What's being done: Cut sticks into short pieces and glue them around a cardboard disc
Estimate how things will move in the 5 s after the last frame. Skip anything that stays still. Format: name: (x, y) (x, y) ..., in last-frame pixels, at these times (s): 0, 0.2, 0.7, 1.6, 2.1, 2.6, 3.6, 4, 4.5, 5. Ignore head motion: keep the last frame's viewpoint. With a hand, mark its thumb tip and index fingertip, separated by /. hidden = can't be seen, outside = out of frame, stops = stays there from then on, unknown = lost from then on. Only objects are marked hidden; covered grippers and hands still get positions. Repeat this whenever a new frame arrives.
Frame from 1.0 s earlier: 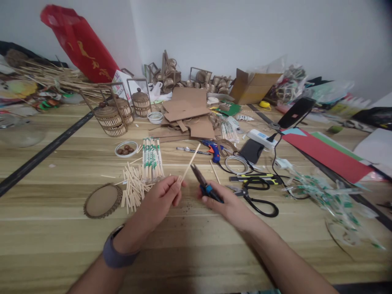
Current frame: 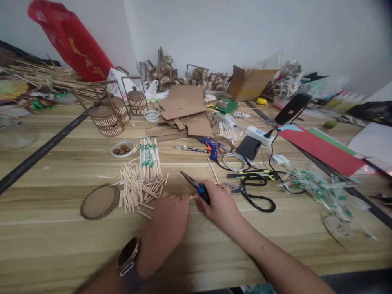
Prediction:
blue-handled pliers: (198, 188) (197, 188) (205, 184) (197, 195) (199, 194) (192, 194) (204, 191) (201, 195) stops
thin wooden stick: (194, 197) (193, 196) (198, 196) (190, 206) (190, 203) (192, 182) (182, 175) (189, 183) (194, 186) (195, 188)
left hand: (182, 203)/(184, 209) (181, 204)/(185, 210) (190, 188)/(188, 203) (199, 198)/(195, 215) (199, 197)/(193, 210) (197, 197)/(198, 200) (187, 183)/(183, 192) (193, 190)/(190, 202) (196, 195)/(195, 208) (197, 196)/(195, 209)
right hand: (199, 195)/(199, 192) (198, 194)/(199, 192) (199, 193)/(201, 191) (196, 202)/(189, 176) (194, 201)/(190, 178) (187, 208)/(189, 178) (202, 200)/(203, 205) (200, 205)/(199, 210) (199, 209)/(193, 208) (198, 211)/(191, 207)

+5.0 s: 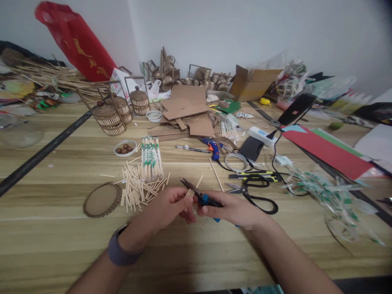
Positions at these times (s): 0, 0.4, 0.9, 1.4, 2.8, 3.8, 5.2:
blue-handled pliers: (202, 197) (201, 197) (201, 197) (199, 196) (200, 188) stops
thin wooden stick: (196, 188) (196, 188) (196, 186) (195, 186) (194, 197) (193, 196) (188, 194)
left hand: (199, 196)/(196, 209) (198, 195)/(196, 209) (195, 198)/(191, 210) (193, 194)/(189, 209) (190, 200)/(191, 209) unknown
right hand: (199, 211)/(192, 207) (197, 213)/(193, 207) (196, 209)/(195, 209) (198, 210)/(192, 205) (201, 195)/(198, 190) (201, 197)/(201, 196) (188, 212)/(192, 189)

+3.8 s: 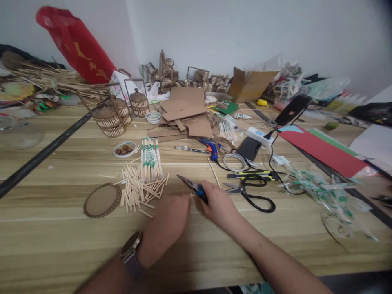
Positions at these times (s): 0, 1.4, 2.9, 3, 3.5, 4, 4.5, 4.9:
blue-handled pliers: (197, 189) (199, 189) (213, 178) (213, 177) (212, 176) (207, 184) (201, 189) (203, 192)
thin wooden stick: (192, 196) (187, 194) (178, 190) (178, 190) (178, 190) hidden hidden hidden
thin wooden stick: (215, 174) (215, 174) (213, 187) (210, 185) (203, 179) (179, 170) (183, 168) (178, 161)
right hand: (200, 196)/(200, 196) (187, 211)/(191, 188) (216, 188)/(215, 184) (212, 187)/(211, 184) (201, 184)/(203, 181) (191, 200)/(198, 182) (189, 203)/(194, 188) (200, 201)/(200, 203)

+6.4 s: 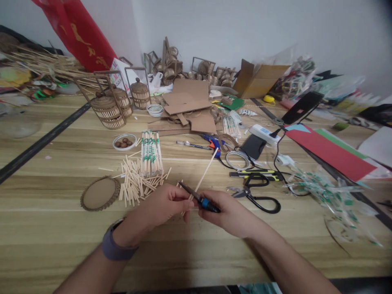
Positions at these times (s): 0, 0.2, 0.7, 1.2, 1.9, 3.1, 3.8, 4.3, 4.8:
blue-handled pliers: (202, 201) (200, 199) (201, 198) (201, 199) (207, 183) (201, 195) (200, 196) (196, 190) (197, 189)
thin wooden stick: (204, 176) (203, 175) (202, 174) (203, 174) (212, 170) (207, 190) (205, 188) (193, 176) (194, 173)
left hand: (194, 204)/(190, 221) (193, 202)/(190, 215) (194, 199)/(191, 216) (194, 199)/(188, 219) (188, 190)/(186, 201) (197, 195)/(193, 210) (202, 204)/(196, 213) (199, 190)/(198, 195) (200, 189)/(199, 194)
right hand: (202, 213)/(198, 212) (200, 210)/(196, 210) (199, 212)/(193, 207) (199, 210)/(195, 209) (204, 188)/(202, 181) (203, 204)/(192, 192) (198, 205)/(189, 190) (188, 205)/(191, 181) (188, 203)/(192, 179)

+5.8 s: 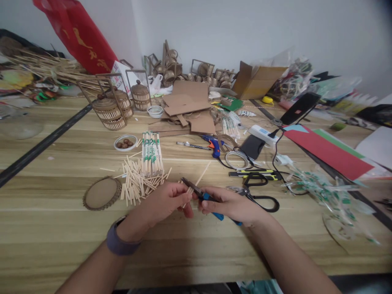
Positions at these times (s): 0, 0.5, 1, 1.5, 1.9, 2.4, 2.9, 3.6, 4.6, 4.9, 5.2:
blue-handled pliers: (202, 194) (202, 195) (203, 196) (202, 197) (202, 194) (203, 197) (216, 177) (206, 181) (202, 192) (203, 193) (209, 188)
thin wooden stick: (200, 179) (201, 181) (202, 180) (202, 179) (201, 177) (202, 179) (192, 169) (196, 189) (194, 201) (194, 201) (190, 179)
left hand: (196, 193)/(196, 205) (196, 196)/(196, 208) (197, 196)/(195, 208) (192, 194)/(188, 212) (194, 191)/(194, 204) (195, 191)/(193, 205) (185, 181)/(186, 193) (191, 193)/(189, 205) (202, 195)/(196, 206) (205, 202)/(196, 212) (196, 183)/(194, 194)
right hand: (199, 204)/(198, 206) (198, 206)/(193, 203) (198, 210)/(193, 204) (196, 209)/(195, 204) (196, 208)/(193, 202) (197, 208)/(197, 205) (209, 181)/(206, 174) (201, 187)/(201, 183) (201, 200)/(193, 188) (199, 200)/(190, 188) (196, 195)/(199, 177)

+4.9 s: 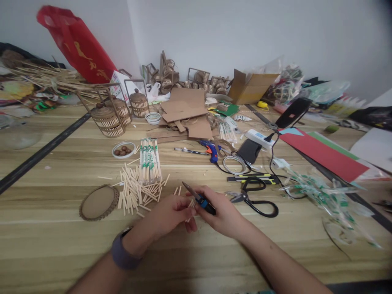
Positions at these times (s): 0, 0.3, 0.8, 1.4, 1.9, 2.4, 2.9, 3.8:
blue-handled pliers: (201, 200) (206, 194) (196, 194) (208, 194) (205, 201) stops
thin wooden stick: (192, 208) (187, 186) (191, 185) (182, 179) (194, 188) (198, 191) stops
left hand: (202, 209)/(194, 219) (193, 190)/(192, 201) (199, 196)/(197, 202) (184, 185)/(185, 196) (193, 197)/(192, 212) (197, 201)/(198, 215) (197, 202)/(192, 220) (195, 198)/(193, 214)
right hand: (197, 207)/(188, 195) (193, 202)/(196, 183) (190, 206)/(192, 184) (202, 202)/(205, 204) (200, 213)/(202, 214) (200, 213)/(200, 213) (204, 218)/(201, 215) (201, 213)/(198, 211)

